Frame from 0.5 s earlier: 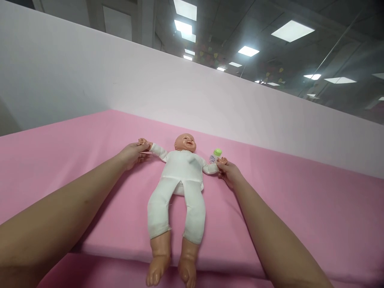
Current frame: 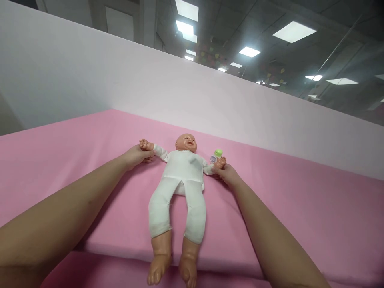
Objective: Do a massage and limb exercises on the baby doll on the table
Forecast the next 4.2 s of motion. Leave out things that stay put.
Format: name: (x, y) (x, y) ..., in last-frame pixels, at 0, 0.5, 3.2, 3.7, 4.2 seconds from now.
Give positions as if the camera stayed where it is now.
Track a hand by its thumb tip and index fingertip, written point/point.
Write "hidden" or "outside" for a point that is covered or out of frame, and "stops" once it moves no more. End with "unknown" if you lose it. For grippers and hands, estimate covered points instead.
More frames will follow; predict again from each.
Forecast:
left hand: (159, 153)/(155, 152) (160, 154)/(154, 153) (174, 165)/(178, 154) (161, 148)/(159, 149) unknown

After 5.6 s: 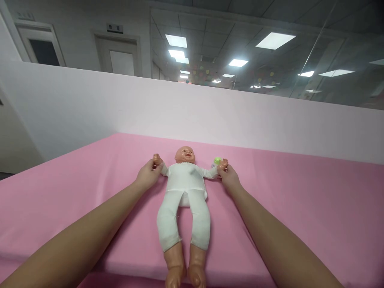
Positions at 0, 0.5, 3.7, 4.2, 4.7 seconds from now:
left hand: (163, 165)/(161, 164) (155, 163)/(152, 164) unknown
right hand: (218, 168)/(220, 165) (221, 171)/(223, 171) (198, 188)/(193, 179) (200, 184)/(196, 174) (217, 175)/(220, 167)

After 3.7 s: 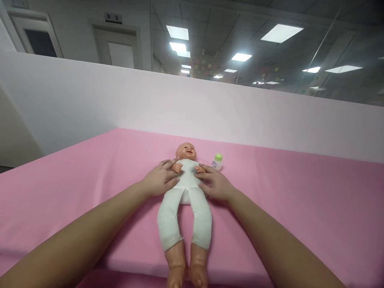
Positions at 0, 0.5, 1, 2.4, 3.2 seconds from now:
right hand: (200, 185)/(194, 176) (201, 181)/(197, 171) (219, 172)/(222, 164) (203, 181)/(197, 182) (214, 170)/(216, 158)

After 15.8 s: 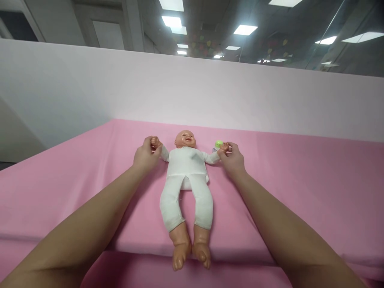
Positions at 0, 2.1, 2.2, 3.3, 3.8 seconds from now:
left hand: (163, 150)/(160, 141) (170, 153)/(171, 150) (172, 155)/(173, 153) (146, 149)/(139, 144) (151, 145)/(151, 142)
right hand: (220, 153)/(226, 144) (210, 156)/(214, 147) (209, 158)/(211, 149) (222, 155)/(225, 153) unknown

